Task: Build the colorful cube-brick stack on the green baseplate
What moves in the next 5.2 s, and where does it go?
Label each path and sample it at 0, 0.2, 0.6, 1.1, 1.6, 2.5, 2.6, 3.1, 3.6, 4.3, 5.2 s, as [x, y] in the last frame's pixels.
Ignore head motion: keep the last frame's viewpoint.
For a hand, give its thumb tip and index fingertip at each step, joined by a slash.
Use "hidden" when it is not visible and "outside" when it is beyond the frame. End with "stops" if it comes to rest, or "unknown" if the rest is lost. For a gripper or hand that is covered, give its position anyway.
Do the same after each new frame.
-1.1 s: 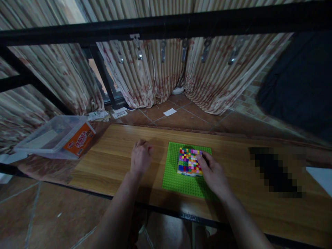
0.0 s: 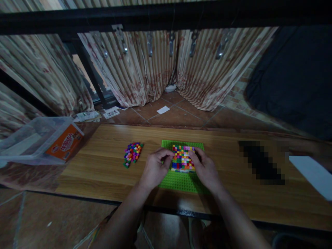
left hand: [172, 157]/[176, 158] [172, 158]/[177, 159] [175, 159]/[178, 159] [172, 155]/[173, 155] [171, 156]/[174, 154] [178, 158]/[177, 155] stops

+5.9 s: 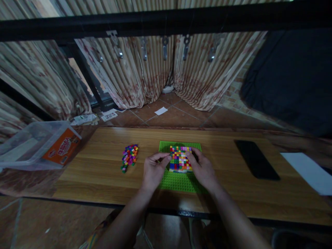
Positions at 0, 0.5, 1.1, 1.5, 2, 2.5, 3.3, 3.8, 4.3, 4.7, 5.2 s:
left hand: [171, 157]/[171, 155] [170, 158]/[171, 155] [171, 158]/[176, 154] [170, 161]/[175, 156] [170, 159]/[171, 153] [171, 154]/[172, 153] [171, 154]/[172, 152] [153, 150]/[155, 148] unknown

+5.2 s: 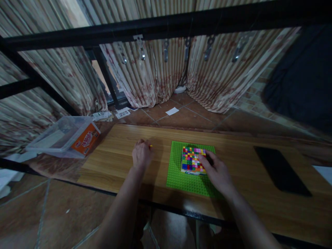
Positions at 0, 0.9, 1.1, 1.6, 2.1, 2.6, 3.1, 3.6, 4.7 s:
left hand: [150, 147]/[151, 146] [185, 162]/[189, 161] [188, 162]/[192, 160] [190, 162]/[195, 153] [189, 160]/[193, 151] [191, 158]/[185, 146] [193, 159]/[187, 146] [192, 159]/[187, 147] [151, 153]/[153, 148]

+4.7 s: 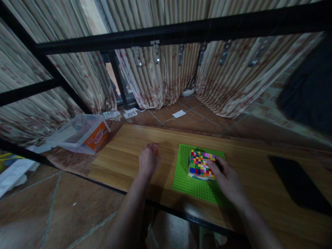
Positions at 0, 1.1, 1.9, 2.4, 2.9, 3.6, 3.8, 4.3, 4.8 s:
small orange cube brick: hidden [180, 160] [187, 161] [192, 162] [199, 163] hidden hidden hidden hidden
left hand: [159, 153]/[161, 149] [180, 161]/[182, 161] [191, 164]/[188, 160] [194, 164]/[194, 164] [199, 165]/[201, 166] [199, 165]/[198, 159] [197, 164]/[195, 156] [198, 163]/[193, 154] [198, 163]/[192, 154]

